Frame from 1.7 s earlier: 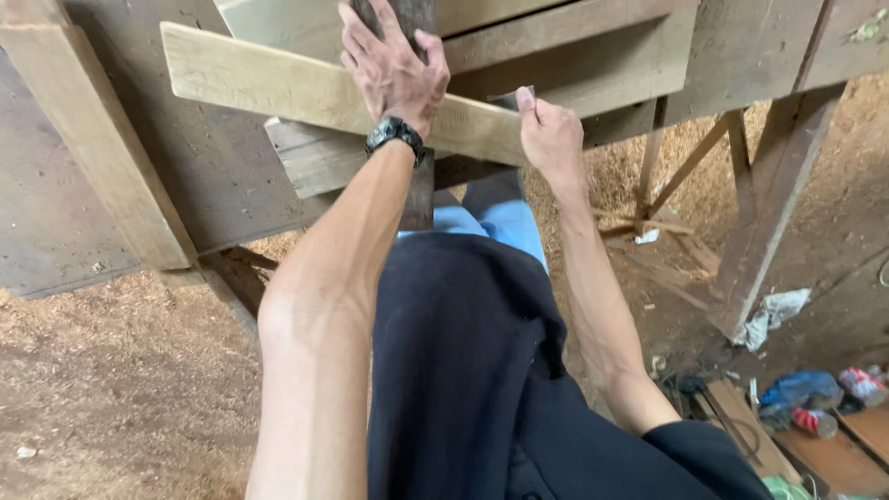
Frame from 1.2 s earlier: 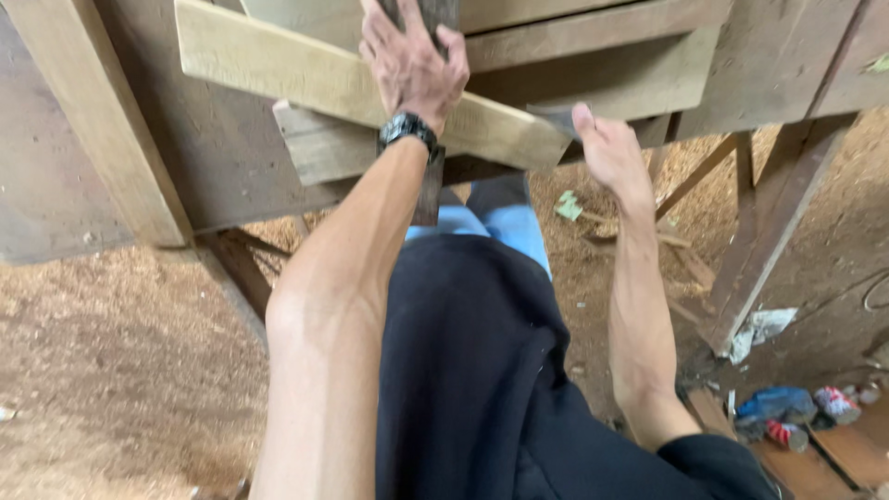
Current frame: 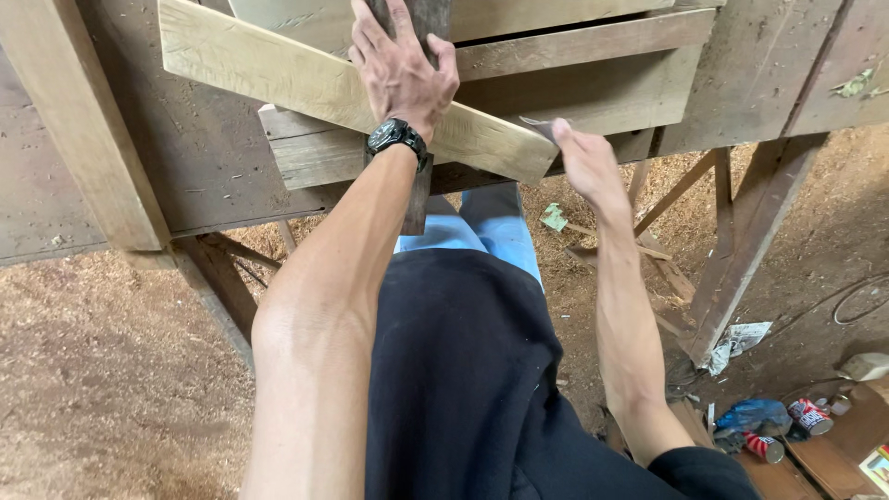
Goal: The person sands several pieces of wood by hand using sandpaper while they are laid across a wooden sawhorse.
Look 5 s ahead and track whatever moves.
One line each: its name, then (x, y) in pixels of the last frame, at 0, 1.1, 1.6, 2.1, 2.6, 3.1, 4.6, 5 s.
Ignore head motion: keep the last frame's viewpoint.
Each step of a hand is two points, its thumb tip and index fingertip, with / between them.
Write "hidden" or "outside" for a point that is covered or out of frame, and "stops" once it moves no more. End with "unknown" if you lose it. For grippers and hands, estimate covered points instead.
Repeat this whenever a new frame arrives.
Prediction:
sandpaper sheet: (545, 129) (542, 117) (526, 116) (527, 112) (526, 107) (522, 98) (518, 110) (505, 100)
left hand: (428, 41)/outside (424, 25)/outside (428, 24)/outside (435, 26)/outside (440, 18)/(413, 3) (433, 26)/outside (432, 23)/outside (431, 24)/outside
right hand: (560, 120)/(558, 163) (555, 106)/(567, 154) (538, 109)/(551, 157) (535, 102)/(550, 152) (530, 96)/(541, 139) (531, 93)/(540, 145) (497, 106)/(497, 90) (484, 114)/(482, 86)

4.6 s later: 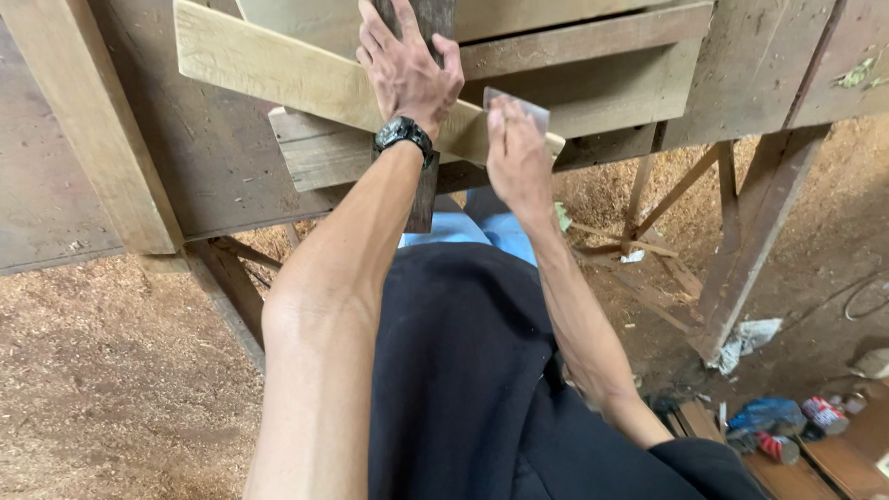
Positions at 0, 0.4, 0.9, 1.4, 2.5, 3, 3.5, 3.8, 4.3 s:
sandpaper sheet: (517, 114) (504, 104) (547, 110) (531, 124) (519, 93) (509, 94) (510, 105) (509, 102) (501, 90)
right hand: (497, 110)/(496, 95) (484, 118)/(482, 92) (520, 123)/(527, 96) (493, 140)/(502, 108) (484, 107)/(493, 76) (480, 102)/(483, 77) (478, 124)/(481, 95) (480, 119)/(481, 91) (478, 103)/(479, 78)

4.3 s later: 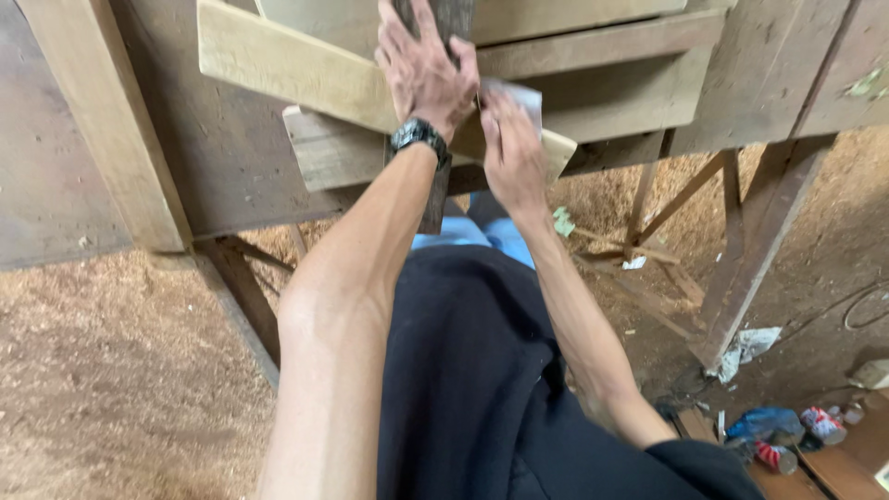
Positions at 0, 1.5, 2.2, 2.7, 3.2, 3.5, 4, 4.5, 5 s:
sandpaper sheet: (511, 107) (515, 125) (522, 113) (524, 127) (508, 117) (514, 113) (517, 120) (525, 126) (520, 106)
right hand: (488, 119)/(489, 95) (493, 143)/(494, 120) (494, 131)/(498, 106) (500, 144)/(499, 121) (498, 123)/(496, 114) (493, 127)/(494, 106) (486, 140)/(488, 112) (495, 147)/(498, 122) (495, 127)/(499, 104)

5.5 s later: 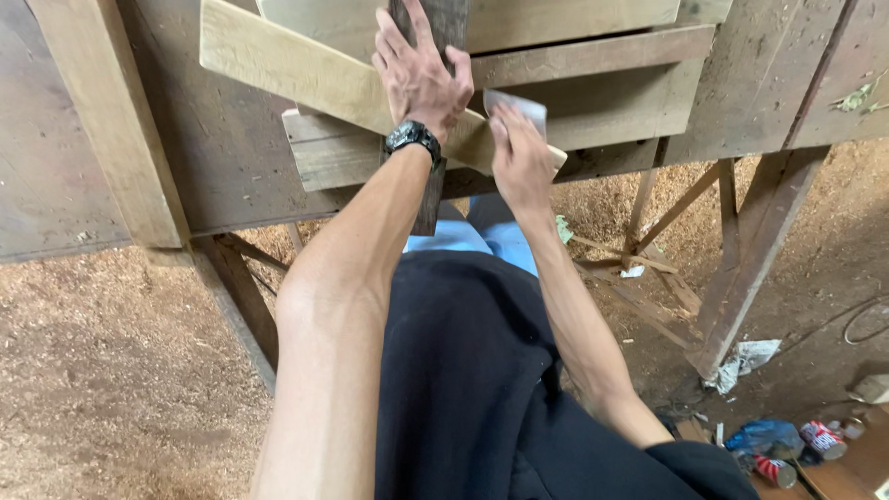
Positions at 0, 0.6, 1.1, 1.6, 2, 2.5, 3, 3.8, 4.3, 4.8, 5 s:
light wooden slat with angled ends: (381, 100) (380, 103) (387, 109) (380, 99) (380, 97) (381, 99) (380, 99) (385, 94) (385, 82) (381, 80) (379, 70)
sandpaper sheet: (515, 115) (507, 116) (514, 128) (488, 115) (516, 121) (512, 119) (512, 109) (525, 126) (640, 184) (523, 125) (557, 96)
left hand: (448, 55)/outside (449, 55)/outside (447, 58)/outside (450, 51)/outside (445, 48)/outside (445, 43)/outside (442, 50)/outside (446, 50)/outside (441, 14)/outside (420, 6)/outside (416, 5)/outside
right hand: (497, 126)/(496, 108) (493, 121)/(492, 112) (498, 133)/(497, 119) (495, 112)/(500, 126) (499, 132)/(496, 116) (488, 136)/(491, 115) (486, 120)/(488, 101) (498, 148)/(498, 127) (694, 164)/(663, 155) (540, 117)/(541, 117) (583, 85)/(587, 87)

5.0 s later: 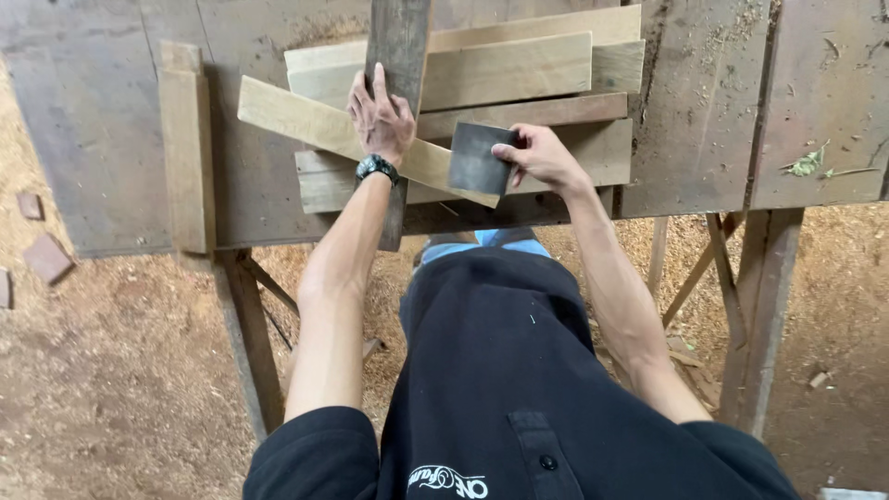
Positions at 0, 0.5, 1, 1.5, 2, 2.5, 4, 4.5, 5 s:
light wooden slat with angled ends: (368, 142) (374, 148) (382, 164) (371, 174) (381, 180) (387, 174) (402, 173) (406, 175) (409, 176)
sandpaper sheet: (482, 158) (512, 178) (572, 186) (567, 178) (550, 161) (495, 114) (456, 138) (453, 147) (451, 144)
left hand: (396, 105)/(378, 72) (422, 185)/(402, 123) (408, 199)/(405, 145) (402, 201)/(397, 162) (416, 198)/(394, 151) (433, 188)/(416, 139) (393, 133)/(362, 113) stops
right hand: (498, 150)/(504, 155) (529, 169)/(531, 168) (580, 185)/(585, 182) (572, 175)/(579, 178) (553, 161)/(561, 167) (496, 134)/(497, 114) (449, 160)/(443, 142) (443, 169)/(438, 151) (434, 167)/(433, 149)

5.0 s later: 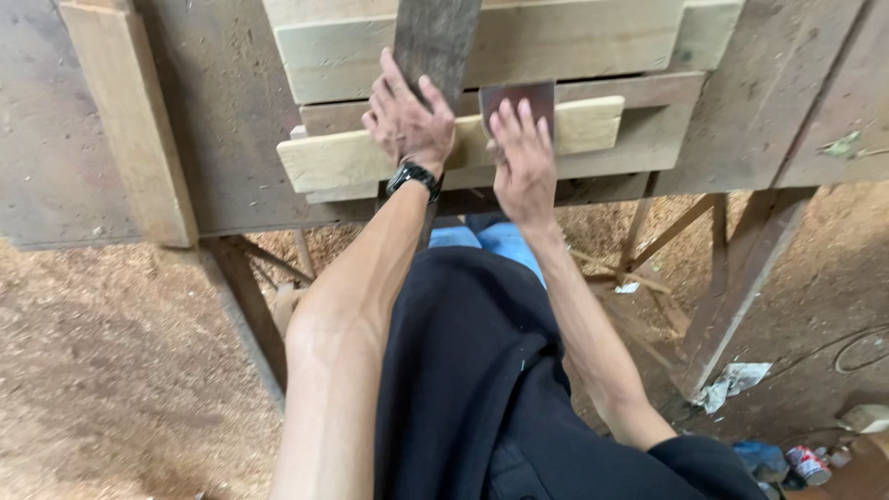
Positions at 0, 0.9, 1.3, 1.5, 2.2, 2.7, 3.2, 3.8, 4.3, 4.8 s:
sandpaper sheet: (518, 112) (519, 98) (527, 108) (519, 95) (520, 103) (521, 85) (524, 97) (519, 102) (515, 104) (517, 96)
right hand: (494, 142)/(492, 116) (495, 130)/(494, 103) (506, 135)/(501, 108) (492, 119)/(492, 95) (498, 135)/(493, 107) (490, 106)/(492, 82) (498, 121)/(495, 95) (492, 130)/(489, 101) (494, 125)/(490, 97) (492, 100)/(499, 98)

